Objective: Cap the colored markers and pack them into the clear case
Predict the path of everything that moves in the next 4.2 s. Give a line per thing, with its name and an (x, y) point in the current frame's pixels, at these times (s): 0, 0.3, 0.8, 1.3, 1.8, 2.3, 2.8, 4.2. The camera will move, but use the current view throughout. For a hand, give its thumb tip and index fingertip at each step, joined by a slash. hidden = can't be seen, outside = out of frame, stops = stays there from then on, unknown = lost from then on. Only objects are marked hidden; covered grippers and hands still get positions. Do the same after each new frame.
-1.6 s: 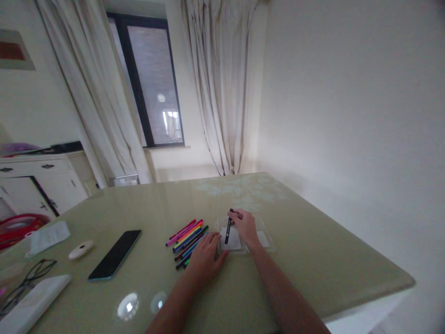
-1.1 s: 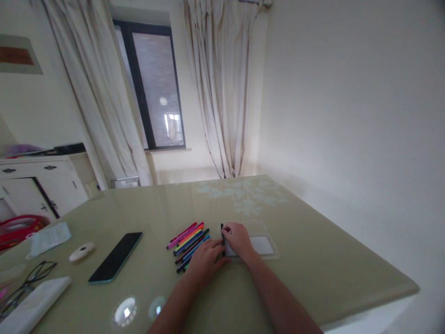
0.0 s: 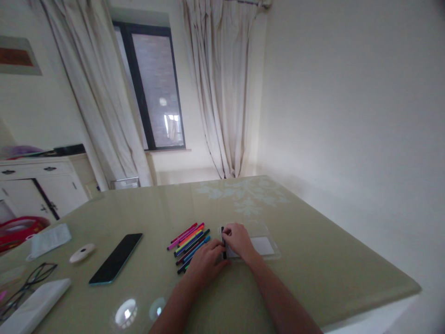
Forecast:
bright green marker: hidden hidden (208, 236) (214, 244) (221, 240) (228, 241) (227, 242) hidden
dark purple marker: hidden hidden hidden hidden hidden (188, 263) (188, 263) (214, 244)
left hand: (226, 262)/(228, 254) (219, 245)/(222, 246) (209, 231)/(209, 238) (215, 232)/(215, 229) (220, 238)/(220, 230) (226, 262)/(229, 247) (227, 262)/(230, 257) (203, 226)/(203, 225)
right hand: (225, 236)/(222, 237) (226, 241)/(221, 239) (222, 237)/(218, 235) (214, 237)/(212, 234) (219, 230)/(218, 235) (227, 232)/(227, 232) (228, 239)/(227, 242) (215, 238)/(211, 242)

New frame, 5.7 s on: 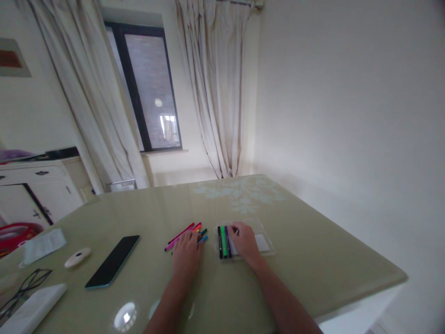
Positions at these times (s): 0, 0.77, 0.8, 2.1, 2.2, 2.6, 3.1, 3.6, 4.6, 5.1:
light blue marker: (203, 240) (215, 233) (216, 231) (233, 226) (234, 229) (231, 237) (233, 243) stops
brown marker: (186, 253) (186, 253) (186, 253) (186, 253) (186, 253) (186, 253) (186, 253) (201, 246) (226, 234) (229, 232)
left hand: (202, 240)/(202, 240) (214, 236)/(215, 238) (214, 236)/(216, 238) (225, 254)/(226, 239) (228, 263)/(232, 246) (227, 261)/(235, 248) (213, 242)/(216, 240) (203, 244)/(203, 245) (217, 243)/(219, 241) (221, 246)/(222, 242)
right hand: (229, 227)/(227, 233) (220, 228)/(220, 231) (221, 226)/(221, 229) (231, 218)/(228, 220) (232, 223)/(230, 230) (232, 235)/(230, 236) (232, 239)/(229, 241) (232, 236)/(227, 235) (233, 226)/(232, 227) (229, 229)/(226, 227)

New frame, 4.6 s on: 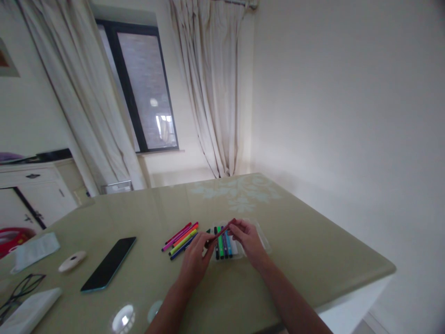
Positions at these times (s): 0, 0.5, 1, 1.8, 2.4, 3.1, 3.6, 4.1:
brown marker: (221, 233) (225, 231) (231, 238) (231, 242) (228, 240) (224, 237) stops
dark green marker: (193, 240) (193, 240) (193, 240) (203, 237) (220, 234) (231, 238) (233, 239) (227, 237)
left hand: (214, 242)/(215, 240) (218, 245)/(219, 241) (227, 262)/(231, 249) (199, 240)/(202, 236) (214, 241)/(217, 241) (232, 264)/(237, 248) (231, 265)/(238, 250) (207, 242)/(210, 240)
right hand: (230, 225)/(229, 226) (226, 228)/(223, 226) (231, 233)/(228, 230) (232, 232)/(230, 236) (219, 237)/(219, 242) (233, 235)/(231, 233) (234, 234)/(233, 235) (234, 235)/(232, 239)

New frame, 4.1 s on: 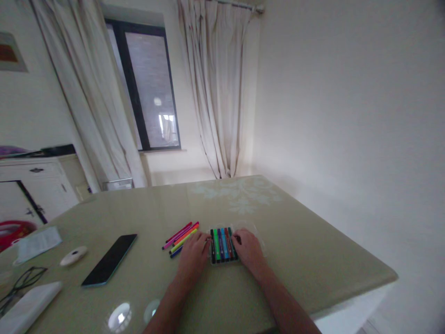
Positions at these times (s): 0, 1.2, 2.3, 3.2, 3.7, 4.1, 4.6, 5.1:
dark blue marker: (178, 251) (239, 230) (233, 239) hidden hidden (231, 239) stops
yellow marker: (184, 241) (184, 241) (184, 241) (221, 237) (223, 237) (239, 231) (235, 241) (235, 243)
left hand: (207, 242)/(210, 240) (227, 257)/(231, 243) (233, 267)/(240, 255) (217, 243)/(220, 238) (221, 245)/(223, 238) (232, 266)/(236, 243) (230, 263)/(239, 249) (226, 253)/(230, 241)
right hand: (234, 236)/(232, 240) (240, 220)/(235, 221) (234, 237)/(232, 240) (222, 235)/(221, 241) (225, 233)/(221, 235) (238, 222)/(235, 221) (235, 236)/(234, 238) (235, 236)/(234, 238)

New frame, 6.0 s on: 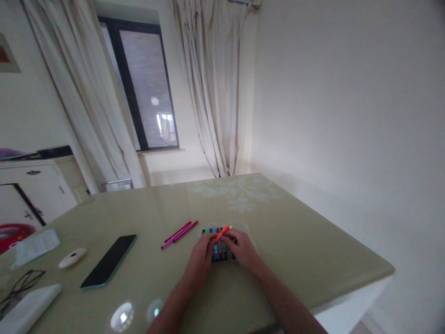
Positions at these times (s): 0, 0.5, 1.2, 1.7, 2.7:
orange marker: (221, 234) (219, 238) (238, 240) (237, 237) (233, 228)
magenta marker: (186, 232) (186, 232) (186, 232) (186, 232) (218, 230)
left hand: (214, 239)/(220, 238) (220, 243)/(219, 238) (233, 268)/(240, 250) (236, 267)/(242, 252) (208, 239)/(213, 237)
right hand: (221, 236)/(218, 239) (222, 233)/(218, 239) (236, 232)/(235, 232) (237, 233)/(236, 237) (227, 236)/(224, 238)

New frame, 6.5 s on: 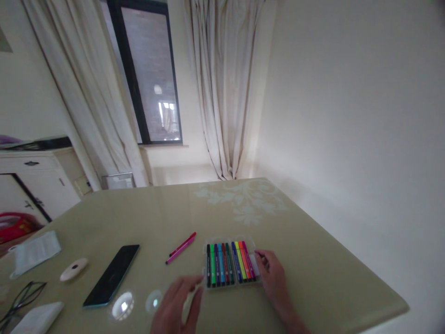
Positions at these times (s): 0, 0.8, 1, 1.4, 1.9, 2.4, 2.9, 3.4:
pink marker: (180, 251) (185, 248) (187, 240) (231, 239) (241, 238) (240, 244) stops
left hand: (193, 279)/(198, 268) (179, 252)/(177, 252) (185, 246)/(186, 247) (228, 244)/(232, 242) (234, 284)/(232, 255) (230, 265)/(230, 247) (227, 265)/(239, 253) (228, 265)/(241, 254)
right hand: (257, 255)/(254, 255) (248, 249)/(246, 259) (243, 235)/(241, 244) (233, 236)/(231, 240) (241, 227)/(242, 235) (237, 233)/(239, 235) (235, 236)/(236, 236) (237, 238)/(234, 238)

